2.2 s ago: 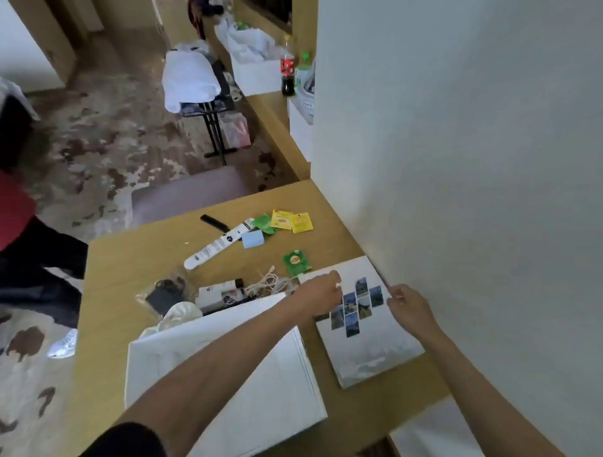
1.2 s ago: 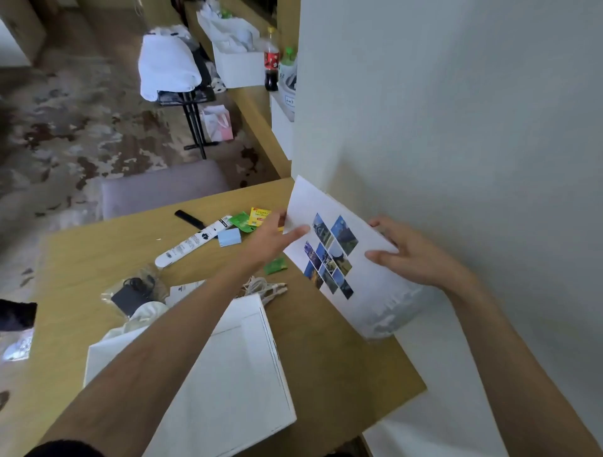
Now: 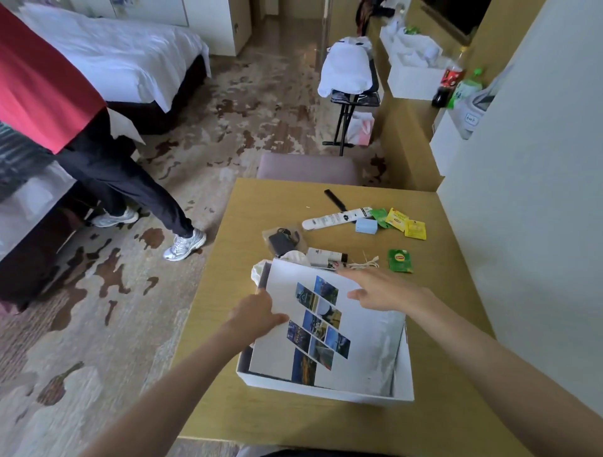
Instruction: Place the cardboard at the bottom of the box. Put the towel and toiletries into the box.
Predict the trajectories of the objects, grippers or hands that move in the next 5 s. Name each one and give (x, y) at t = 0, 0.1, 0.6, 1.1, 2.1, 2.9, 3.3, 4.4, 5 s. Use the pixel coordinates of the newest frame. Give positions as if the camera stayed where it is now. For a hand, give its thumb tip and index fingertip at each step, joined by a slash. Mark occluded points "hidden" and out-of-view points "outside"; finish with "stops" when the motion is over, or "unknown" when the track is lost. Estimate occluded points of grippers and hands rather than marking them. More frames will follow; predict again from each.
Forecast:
round white towel with bear face: (288, 258) (288, 258) (288, 258) (288, 258) (283, 268) (268, 237) (283, 266) (281, 301) (282, 301)
left hand: (286, 315)/(263, 303) (283, 315)/(260, 315) (289, 314)/(301, 292) (293, 314)/(305, 291) (261, 268)/(264, 257) (254, 228)/(266, 229) (277, 260)/(279, 254) (264, 288)/(264, 276) (259, 289)/(255, 293)
right hand: (350, 293)/(334, 268) (348, 295)/(332, 272) (341, 311)/(335, 278) (336, 330)/(330, 304) (297, 259)/(293, 242) (274, 224)/(279, 230) (284, 252)/(293, 248) (284, 289)/(298, 281) (284, 300)/(295, 281)

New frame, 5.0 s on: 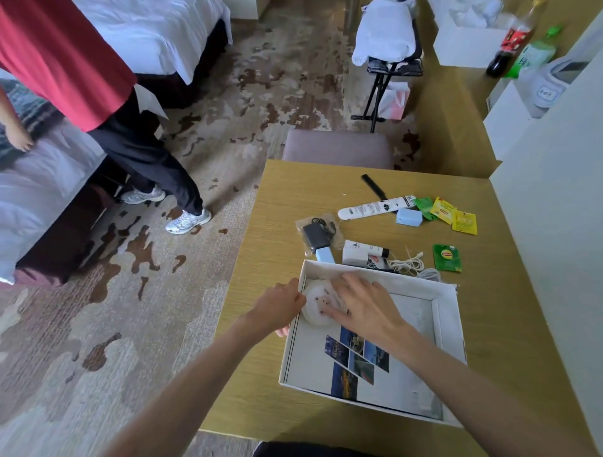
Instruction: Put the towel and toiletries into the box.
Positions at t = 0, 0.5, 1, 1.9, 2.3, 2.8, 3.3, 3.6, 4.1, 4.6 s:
small light blue box: (324, 254) (324, 254) (329, 267) (329, 341) (321, 367) (305, 375) stops
small white box: (355, 254) (355, 253) (352, 255) (366, 331) (365, 366) (340, 379) (341, 385) stops
black power adapter in clear bag: (318, 233) (318, 233) (318, 233) (318, 233) (318, 233) (318, 233) (318, 233) (318, 233) (325, 233) (324, 212)
white tube with black cap: (367, 249) (367, 249) (367, 249) (367, 249) (367, 249) (367, 249) (367, 249) (367, 249) (359, 244) (389, 224)
left hand: (298, 290)/(293, 294) (312, 230)/(322, 224) (325, 258)/(340, 255) (327, 359)/(329, 330) (318, 371)/(335, 347) (312, 357)/(321, 352) (316, 267)/(322, 258) (321, 243)/(325, 242) (328, 253)/(319, 214) (336, 232)/(317, 192)
right hand: (326, 304)/(336, 282) (365, 247)/(358, 238) (359, 259)/(352, 249) (363, 348)/(364, 324) (364, 385)/(364, 361) (343, 392)/(335, 371) (379, 292)/(374, 290) (385, 249)/(382, 250) (366, 250)/(365, 243) (384, 220)/(380, 223)

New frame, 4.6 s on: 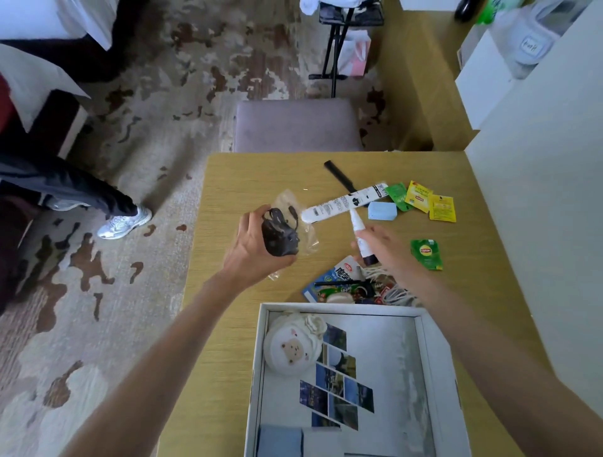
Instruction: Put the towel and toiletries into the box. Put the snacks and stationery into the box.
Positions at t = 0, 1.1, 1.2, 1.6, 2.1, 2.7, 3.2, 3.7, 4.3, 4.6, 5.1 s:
black power adapter in clear bag: (281, 232) (395, 353) (392, 361) (386, 352) stops
white tube with black cap: (362, 236) (479, 377) (455, 379) (337, 403) stops
blue and white snack packet: (333, 281) (333, 281) (333, 281) (333, 281) (333, 281) (333, 281) (333, 281) (349, 262) (307, 248) (299, 274) (315, 326)
green pen: (334, 290) (334, 290) (334, 290) (334, 290) (334, 290) (334, 290) (334, 290) (355, 253) (359, 252) (366, 249) (400, 255)
black pencil: (337, 283) (337, 283) (337, 283) (337, 283) (337, 283) (337, 283) (337, 283) (350, 248) (359, 251) stops
left hand: (298, 259)/(269, 208) (399, 388)/(404, 336) (385, 365)/(389, 332) (266, 344)/(274, 315) (260, 343)/(276, 312) (314, 269)/(318, 265) (321, 265)/(325, 264) (334, 280)/(318, 256) (288, 257)/(277, 255) (277, 283)/(265, 281) (291, 331)/(283, 318)
right hand: (355, 233)/(352, 236) (468, 384)/(470, 390) (449, 392)/(446, 383) (344, 421)/(343, 399) (348, 381)/(338, 359) (374, 279)/(370, 264) (351, 287)/(348, 273) (372, 260)/(371, 255) (367, 268)/(376, 261) (368, 274)/(370, 257) (389, 266)/(391, 248)

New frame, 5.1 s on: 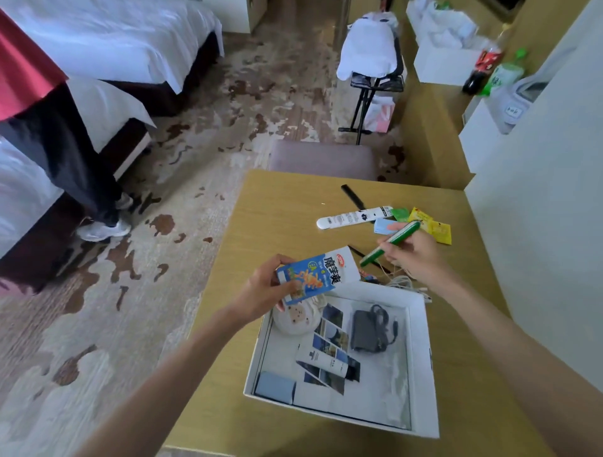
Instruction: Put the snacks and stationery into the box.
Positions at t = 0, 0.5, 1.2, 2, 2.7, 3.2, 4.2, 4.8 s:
blue and white snack packet: (318, 275) (280, 293) (329, 377) (315, 362) stops
green pen: (390, 243) (331, 336) (359, 372) stops
coiled white data cable: (401, 283) (401, 283) (401, 283) (399, 286) (398, 288) (460, 272) (358, 302) (331, 307)
coiled white data cable: (402, 290) (402, 290) (402, 290) (402, 290) (402, 290) (418, 290) (318, 256) (297, 280)
left hand: (298, 283)/(294, 270) (260, 303)/(260, 291) (295, 344)/(297, 339) (316, 255)/(321, 255) (372, 275)/(372, 273) (412, 303)/(398, 289) (314, 255)/(323, 266) (294, 290)/(296, 289)
right hand: (379, 245)/(383, 233) (330, 347)/(335, 340) (340, 361)/(336, 360) (381, 264)/(376, 268) (402, 293)/(395, 278) (459, 278)/(460, 265) (358, 309)/(348, 285) (352, 318)/(336, 296)

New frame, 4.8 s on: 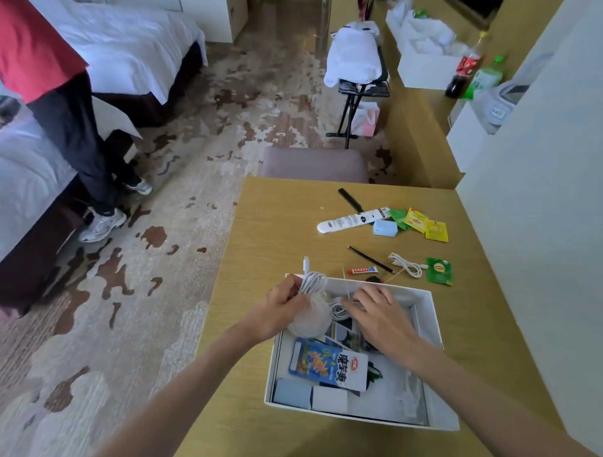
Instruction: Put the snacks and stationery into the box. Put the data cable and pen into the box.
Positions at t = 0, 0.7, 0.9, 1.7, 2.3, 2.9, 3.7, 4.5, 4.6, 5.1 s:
coiled white data cable: (341, 309) (357, 302) stops
coiled white data cable: (311, 284) (373, 314) (367, 324) (356, 325) (349, 324) stops
black pencil: (370, 259) (370, 259) (370, 259) (370, 259) (370, 259) (375, 251) (431, 257) (367, 343) (361, 350) (343, 348)
small brown and dark blue trinket bunch: (373, 280) (373, 280) (373, 280) (373, 280) (373, 280) (373, 277) (376, 267) (320, 286) (310, 289) (318, 328)
left hand: (308, 294)/(310, 292) (366, 313)/(370, 312) (365, 319)/(358, 318) (341, 326)/(347, 316) (362, 239)/(359, 241) (374, 277)/(355, 277) (375, 261)/(370, 269) (330, 269)/(328, 278) (326, 290)/(324, 296) (330, 336)/(325, 330)
right hand: (362, 318)/(345, 298) (386, 317)/(390, 278) (372, 337)/(367, 314) (366, 316)/(364, 312) (400, 255)/(394, 252) (377, 257)/(384, 260) (431, 263)/(430, 261) (390, 354)/(391, 352) (387, 357)/(388, 357) (359, 354)/(355, 349)

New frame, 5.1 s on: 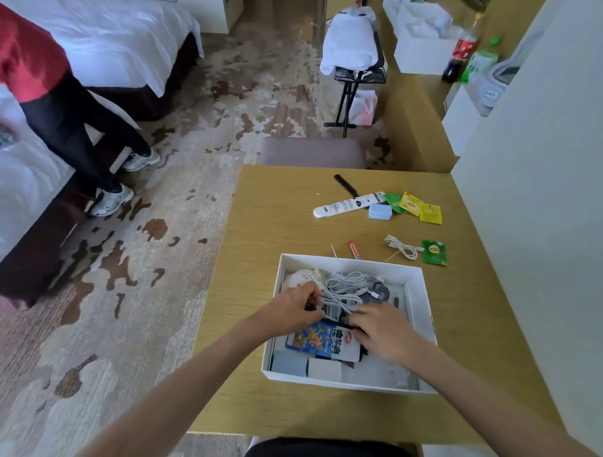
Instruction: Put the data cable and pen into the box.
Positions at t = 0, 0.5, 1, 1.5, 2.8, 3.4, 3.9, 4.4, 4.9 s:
black pencil: (337, 324) (346, 329) (338, 339) stops
small brown and dark blue trinket bunch: (312, 303) (328, 328) stops
thin bundled white data cable: (402, 247) (402, 247) (402, 247) (402, 247) (403, 244) (324, 304) (339, 308) stops
small red toothpaste tube: (354, 251) (354, 251) (354, 251) (354, 251) (346, 222) (281, 279) (332, 309) (387, 325) (366, 339)
left hand: (323, 310)/(318, 305) (323, 340)/(337, 323) (344, 313)/(354, 301) (341, 218)/(348, 223) (348, 224)/(346, 230) (277, 281)/(283, 287) (331, 313)/(325, 314) (350, 296)/(352, 302) (343, 240)/(350, 243)
right hand: (352, 328)/(348, 324) (360, 327)/(355, 326) (390, 319)/(385, 313) (404, 249)/(397, 245) (400, 244)/(390, 236) (334, 311)/(332, 306) (339, 316)/(334, 309) (407, 323)/(403, 327) (394, 280)/(392, 283)

